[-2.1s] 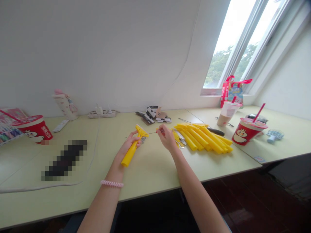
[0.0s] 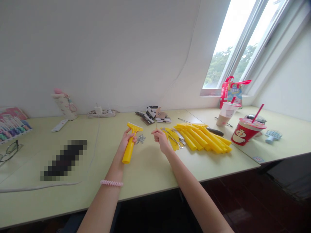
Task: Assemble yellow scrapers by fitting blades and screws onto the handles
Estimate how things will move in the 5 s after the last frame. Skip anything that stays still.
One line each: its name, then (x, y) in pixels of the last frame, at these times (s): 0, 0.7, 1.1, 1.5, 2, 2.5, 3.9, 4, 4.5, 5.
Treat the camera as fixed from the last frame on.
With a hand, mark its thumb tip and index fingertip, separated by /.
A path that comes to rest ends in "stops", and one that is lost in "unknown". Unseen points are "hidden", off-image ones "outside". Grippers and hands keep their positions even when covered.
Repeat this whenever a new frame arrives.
yellow scraper: (130, 144) (129, 144) (130, 146) (138, 151) (137, 152) (135, 149) (136, 151) stops
small screwdriver: (157, 129) (144, 140) (155, 133) (158, 131) (157, 131) hidden (157, 131) stops
left hand: (135, 134)/(131, 127) (133, 134)/(130, 128) (135, 135)/(135, 128) (147, 143)/(148, 135) (147, 144)/(148, 135) (142, 139)/(141, 131) (145, 142)/(145, 134) stops
right hand: (154, 134)/(152, 135) (144, 143)/(142, 143) (149, 133)/(148, 134) (151, 133)/(150, 133) (151, 135)/(150, 135) unknown

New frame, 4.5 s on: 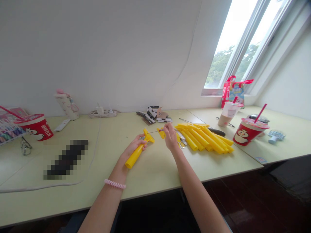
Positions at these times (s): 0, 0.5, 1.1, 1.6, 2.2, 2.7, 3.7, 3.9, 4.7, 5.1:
left hand: (147, 143)/(147, 135) (146, 142)/(146, 135) (146, 142)/(146, 134) (146, 142)/(146, 135) (147, 143)/(147, 134) (147, 142)/(147, 135) (147, 143)/(147, 133) (147, 143)/(147, 134) (147, 142)/(146, 133) (143, 137)/(140, 128)

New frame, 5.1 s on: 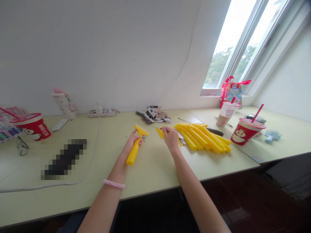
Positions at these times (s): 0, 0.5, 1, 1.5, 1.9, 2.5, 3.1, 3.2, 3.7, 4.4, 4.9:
yellow scraper: (135, 148) (135, 148) (133, 146) (134, 138) (133, 134) (146, 140) (162, 146) (162, 146) (156, 141) (130, 120) (121, 122)
small screwdriver: (162, 130) (153, 135) (156, 138) stops
black and white card sleeve: hidden hidden hidden (149, 122) (154, 139) (145, 139) (150, 134) (150, 135) (142, 134) (118, 128) (114, 128)
left hand: (142, 137)/(139, 128) (141, 137)/(139, 128) (136, 136)/(137, 130) (130, 131)/(132, 125) (126, 131)/(127, 125) (142, 132)/(142, 132) (141, 130)/(149, 130) (144, 132)/(148, 129) (142, 133)/(139, 127) (116, 131)/(115, 128) (117, 130)/(113, 126)
right hand: (163, 127)/(161, 129) (154, 134)/(155, 134) unknown

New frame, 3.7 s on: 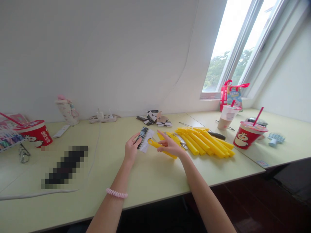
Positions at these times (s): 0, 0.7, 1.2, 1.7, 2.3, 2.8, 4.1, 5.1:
yellow scraper: (157, 146) (131, 125) (123, 127) (127, 126) stops
black and white card sleeve: (143, 139) (119, 134) (115, 133) (118, 131) stops
yellow scraper handle: hidden hidden hidden hidden hidden (218, 145) (139, 156) (141, 159)
left hand: (143, 138)/(141, 133) (118, 136)/(116, 133) (119, 136)/(114, 132) (119, 137)/(119, 132) (129, 136)/(133, 129) (145, 145)/(153, 139) (138, 137)/(142, 139) (146, 140)/(148, 139)
right hand: (159, 150)/(158, 132) (168, 134)/(165, 130) (167, 139)/(163, 138) (165, 142)/(161, 142) (202, 137)/(204, 133) (201, 137)/(205, 138) (181, 138)/(180, 139) (178, 131)/(176, 134)

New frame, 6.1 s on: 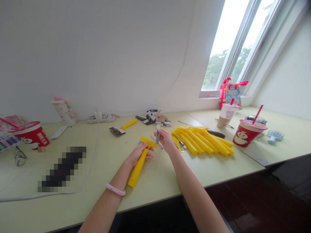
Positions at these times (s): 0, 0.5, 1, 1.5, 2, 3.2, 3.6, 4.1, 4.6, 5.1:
metal scraper blade: (157, 135) (158, 132) (155, 138) (154, 135) (149, 138) (147, 143) (142, 140) stops
left hand: (150, 142)/(152, 144) (152, 145)/(154, 148) (151, 143)/(153, 145) (148, 141)/(150, 143) (149, 142)/(150, 144) (145, 140)/(144, 144) (139, 138)/(139, 141) stops
right hand: (158, 130)/(157, 130) (163, 128)/(164, 129) (157, 134)/(154, 133) (154, 138)/(154, 129) (153, 141)/(151, 142) (151, 145)/(152, 147) (152, 144)/(153, 148) (152, 144)/(155, 145) (152, 141)/(153, 144) (167, 140)/(167, 137)

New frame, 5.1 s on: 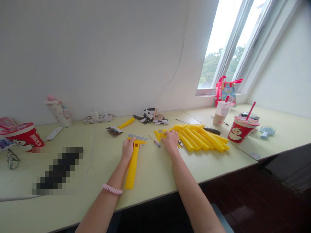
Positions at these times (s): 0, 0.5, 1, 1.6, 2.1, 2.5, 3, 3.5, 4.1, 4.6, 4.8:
yellow plastic clamp plate: (162, 135) (161, 132) (150, 134) (142, 134) (139, 135) (137, 138) (137, 139) (137, 140) (136, 142) stops
right hand: (164, 138)/(165, 135) (164, 134)/(163, 132) (153, 133)/(156, 132) (147, 137)/(151, 136) (145, 139)/(146, 139) (143, 141)/(142, 142) (143, 141)/(142, 143) (143, 142)/(142, 144) (142, 144)/(141, 143) stops

